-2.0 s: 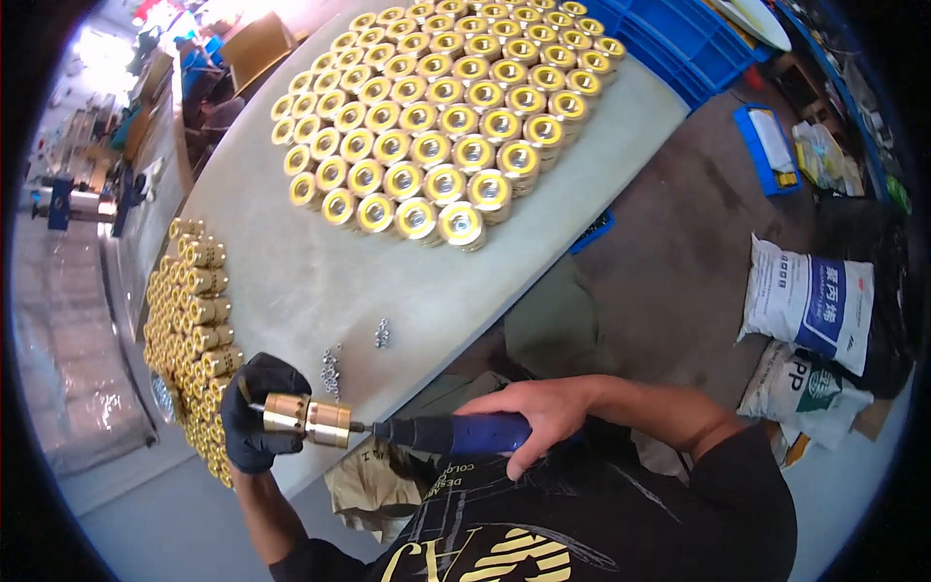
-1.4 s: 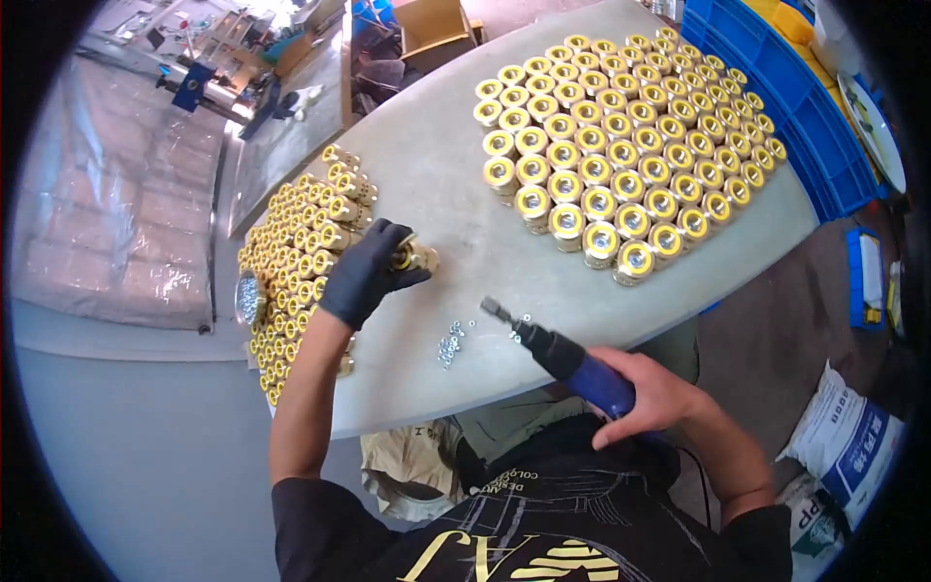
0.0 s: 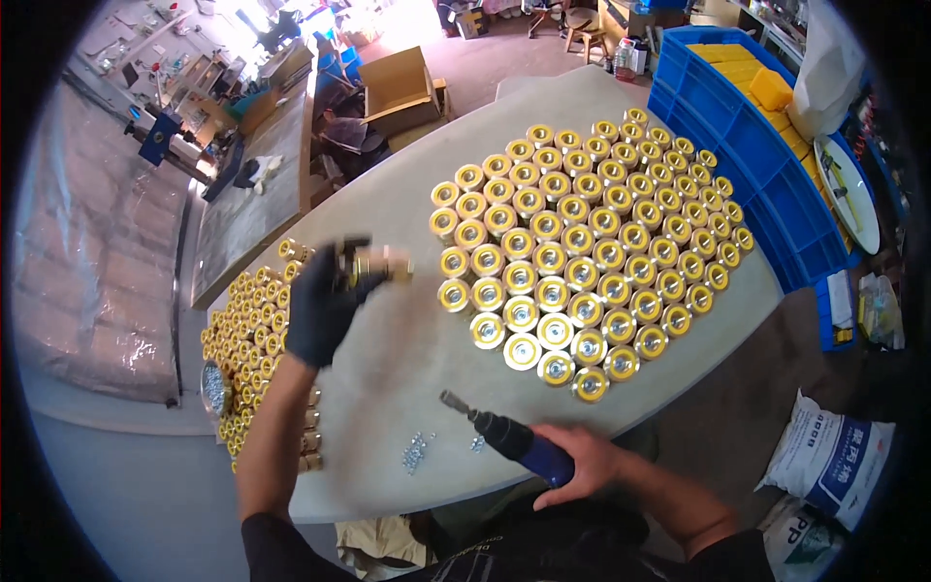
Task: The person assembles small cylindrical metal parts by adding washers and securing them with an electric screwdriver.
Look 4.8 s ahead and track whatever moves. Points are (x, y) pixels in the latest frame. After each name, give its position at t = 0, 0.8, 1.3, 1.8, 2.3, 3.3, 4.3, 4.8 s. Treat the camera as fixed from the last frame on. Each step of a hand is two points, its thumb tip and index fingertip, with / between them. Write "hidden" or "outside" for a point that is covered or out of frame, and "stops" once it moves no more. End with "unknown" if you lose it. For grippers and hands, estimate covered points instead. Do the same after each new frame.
blue and black electric screwdriver: (521, 444) (551, 435) (568, 421) (571, 411) (567, 452) (512, 493) (546, 456) (528, 443)
small steel hand tool with brass handle: (346, 263) (587, 113) (529, 69) (395, 420) (404, 442) (392, 472) (315, 329) (295, 274)
left hand: (385, 272)/(371, 240) (589, 123)/(584, 117) (531, 81)/(533, 84) (409, 421)/(406, 412) (410, 441)/(405, 427) (412, 467)/(409, 448) (363, 368)/(358, 360) (299, 280)/(293, 276)
right hand: (536, 509)/(521, 430) (541, 497)/(542, 443) (548, 495)/(548, 425) (553, 487)/(556, 396) (550, 517)/(556, 434) (519, 543)/(510, 472) (543, 523)/(547, 446) (529, 511)/(530, 434)

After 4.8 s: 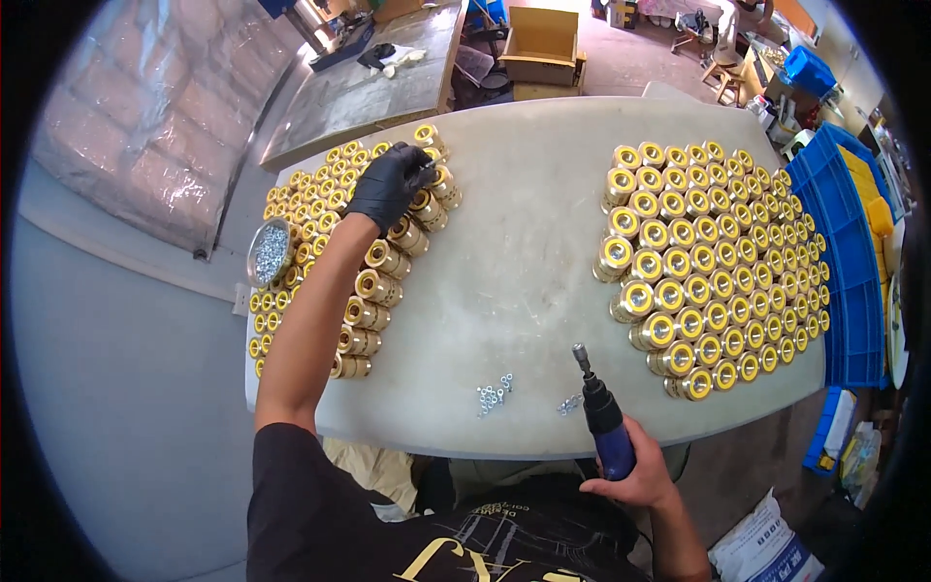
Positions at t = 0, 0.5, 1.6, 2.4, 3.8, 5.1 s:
blue and black electric screwdriver: (605, 422) (604, 419) (593, 449) (582, 481) (612, 399) (621, 429)
brass cylinder with yellow end: (444, 186) (447, 181) (538, 375) (535, 411) (502, 281) hidden
small steel hand tool with brass handle: (429, 164) (454, 162) (486, 319) (506, 348) (488, 262) (727, 134)
left hand: (433, 172)/(425, 165) (448, 196)/(451, 159) (521, 395)/(531, 332) (514, 439)/(542, 373) (500, 306)/(511, 236) (729, 147)/(723, 133)
right hand: (580, 489)/(608, 414) (582, 488)/(605, 413) (579, 501)/(606, 430) (582, 546)/(572, 478) (591, 470)/(612, 393) (597, 486)/(617, 436)

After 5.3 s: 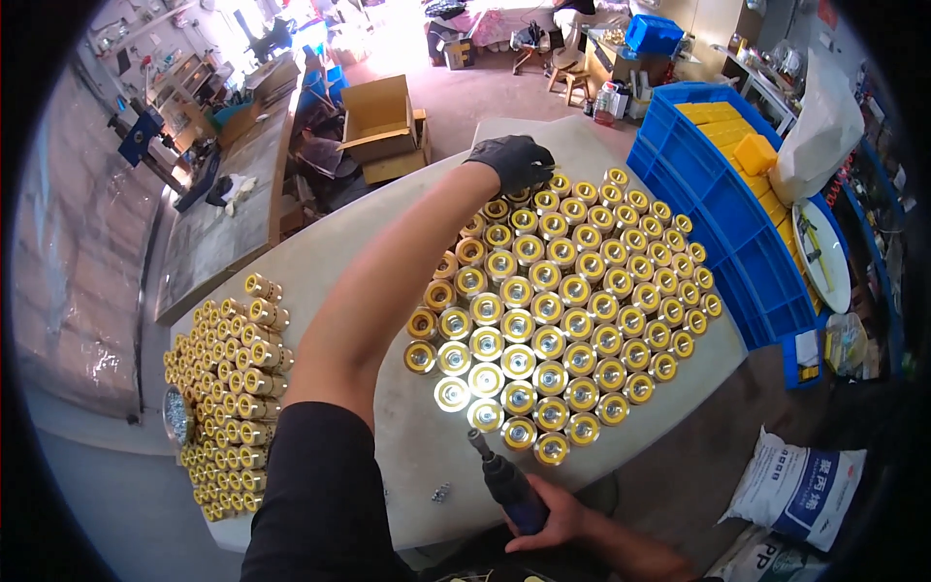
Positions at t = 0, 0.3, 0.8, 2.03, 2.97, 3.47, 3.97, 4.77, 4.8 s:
blue and black electric screwdriver: (511, 490) (513, 477) (525, 473) (462, 539) (491, 520) (492, 519) (487, 515) (475, 524) (473, 526)
brass cylinder with yellow end: (270, 355) (270, 355) (270, 355) (270, 355) (270, 355) (270, 355) (270, 355) (309, 427) (311, 443)
small steel hand tool with brass handle: (547, 166) (476, 272) (340, 475) (357, 525) (378, 479) (281, 395) (258, 331) (262, 403) (262, 414)
left hand: (549, 172)/(545, 165) (518, 134)/(518, 133) (353, 472)/(350, 460) (377, 517)/(366, 507) (374, 489)/(374, 473) (286, 404)/(280, 395) (263, 342)/(256, 339) (300, 414)/(289, 386) (302, 431)/(294, 402)
right hand: (504, 548)/(503, 494) (508, 544)/(504, 488) (509, 539)/(515, 471) outside/(459, 523) (497, 574)/(492, 508) (498, 572)/(495, 505) (494, 570)/(492, 502) (491, 564)/(486, 504) (490, 567)/(482, 508)

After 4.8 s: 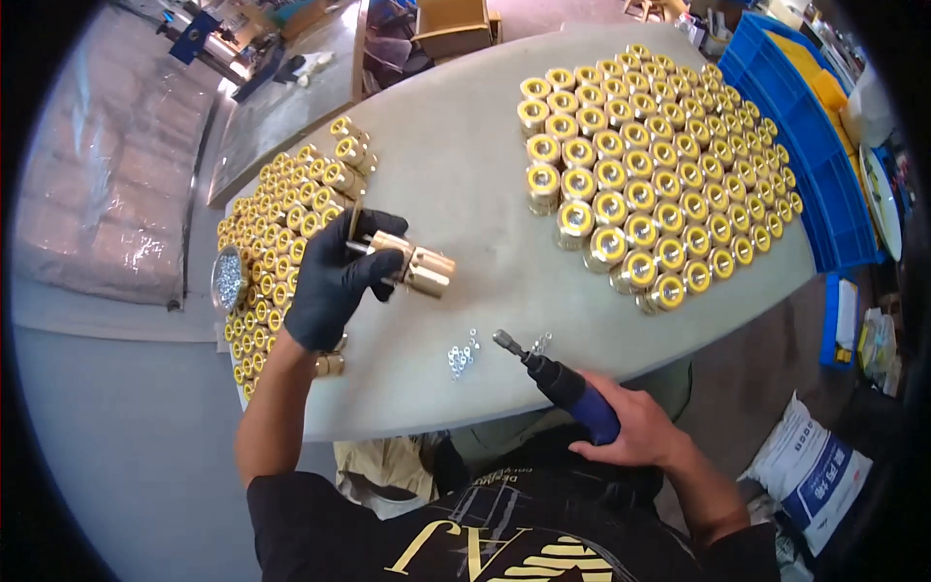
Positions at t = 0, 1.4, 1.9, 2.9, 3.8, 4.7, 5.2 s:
blue and black electric screwdriver: (567, 393) (567, 428) (560, 406) (576, 322) (614, 345) (634, 321) (627, 363)
brass cylinder with yellow end: (412, 265) (478, 362) (455, 327) (424, 274) (605, 45) hidden hidden
small steel hand tool with brass handle: (354, 233) (427, 314) (412, 286) hidden (606, 35) (417, 327) (435, 336)
left hand: (403, 250)/(394, 223) (471, 374)/(469, 316) (451, 333)/(444, 283) (426, 305)/(421, 242) (609, 49)/(600, 37) (434, 321)/(435, 307) (450, 338)/(437, 330)
right hand: (577, 447)/(582, 370) (585, 490)/(564, 420) (584, 476)/(565, 400) (576, 403)/(582, 316) (586, 408)/(602, 345) (605, 403)/(617, 322) (603, 440)/(613, 345)

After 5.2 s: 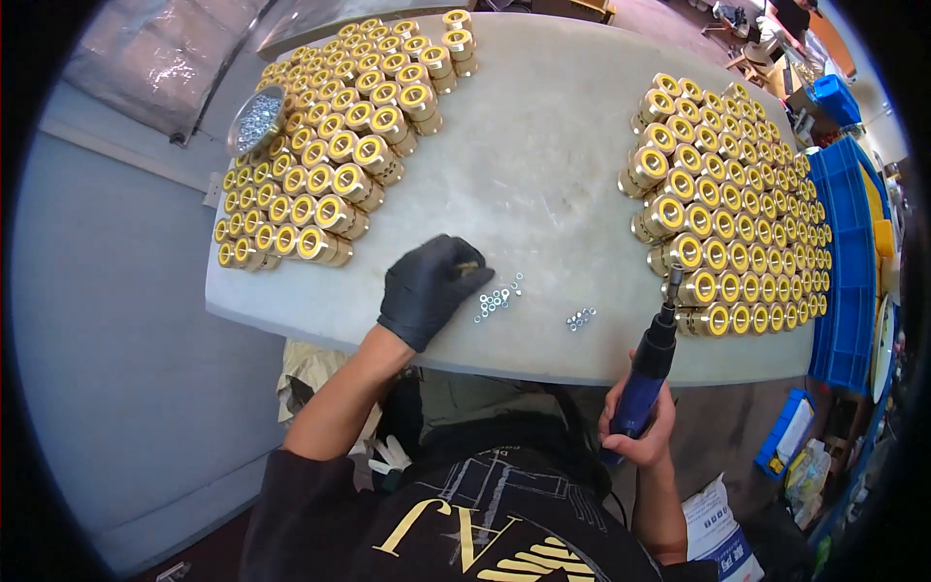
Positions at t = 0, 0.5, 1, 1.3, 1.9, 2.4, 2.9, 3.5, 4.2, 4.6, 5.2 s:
blue and black electric screwdriver: (647, 371) (599, 384) (567, 391) (568, 392) (647, 339) (644, 333) (637, 334) (637, 329) (591, 389) (582, 399) (571, 408)
brass cylinder with yellow end: (461, 51) (461, 51) (461, 51) (461, 51) (461, 51) (461, 51) (461, 51) (517, 87) (538, 268) (534, 310) (532, 317)
small steel hand tool with brass handle: (467, 266) (439, 263) (480, 302) (484, 309) (518, 266) (469, 96) (442, 36) (528, 71) (489, 187) (479, 229) (489, 239)
left hand: (483, 275)/(471, 262) (469, 255)/(472, 244) (514, 301)/(525, 307) (509, 296)/(521, 306) (505, 280)/(514, 260) (466, 104)/(462, 96) (457, 46)/(445, 36) (525, 113)/(511, 80) (536, 267)/(528, 206) (525, 332)/(526, 251) (511, 348)/(531, 266)
right hand: (600, 439)/(637, 349) (569, 449)/(599, 375) (552, 447)/(576, 369) (556, 448)/(577, 369) (595, 409)/(636, 337) (597, 403)/(629, 337) (594, 406)/(624, 333) (595, 401)/(625, 327) (578, 437)/(622, 367) (574, 443)/(612, 375) (566, 467)/(589, 389)

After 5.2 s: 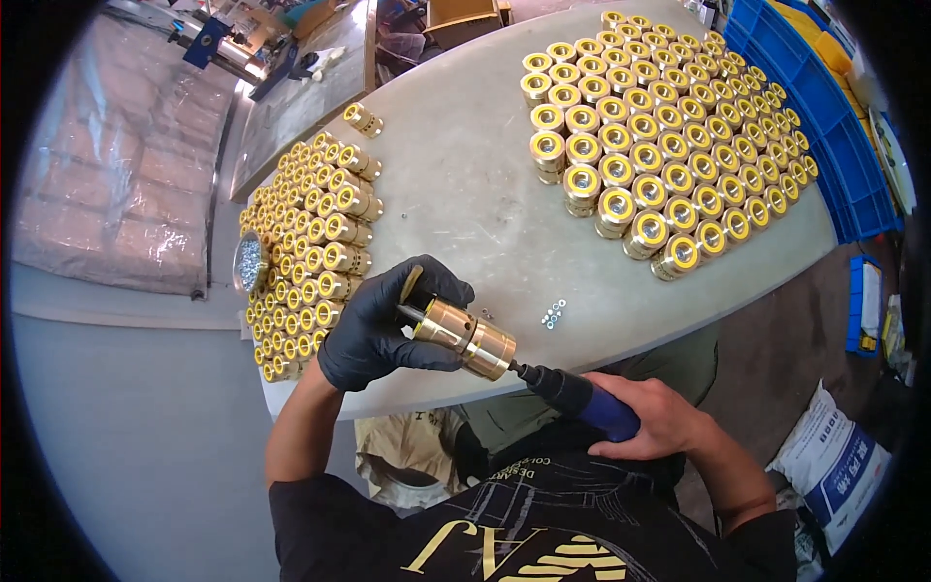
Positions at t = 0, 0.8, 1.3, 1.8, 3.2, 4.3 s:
blue and black electric screwdriver: (576, 399) (576, 410) (594, 289) (594, 287) (615, 304) (633, 339)
brass cylinder with yellow end: (465, 339) (459, 336) (431, 263) (425, 256) hidden hidden
small steel hand tool with brass handle: (407, 294) (408, 288) (415, 253) (406, 244) outside (414, 241)
left hand: (462, 369)/(453, 298) (452, 358)/(449, 296) (432, 284)/(419, 217) (428, 275)/(411, 219) outside (409, 244)/(409, 234)
right hand: (595, 454)/(584, 375) (612, 482)/(580, 418) (595, 371)/(596, 287) (596, 372)/(597, 284) (604, 382)/(610, 313) (617, 424)/(626, 350)

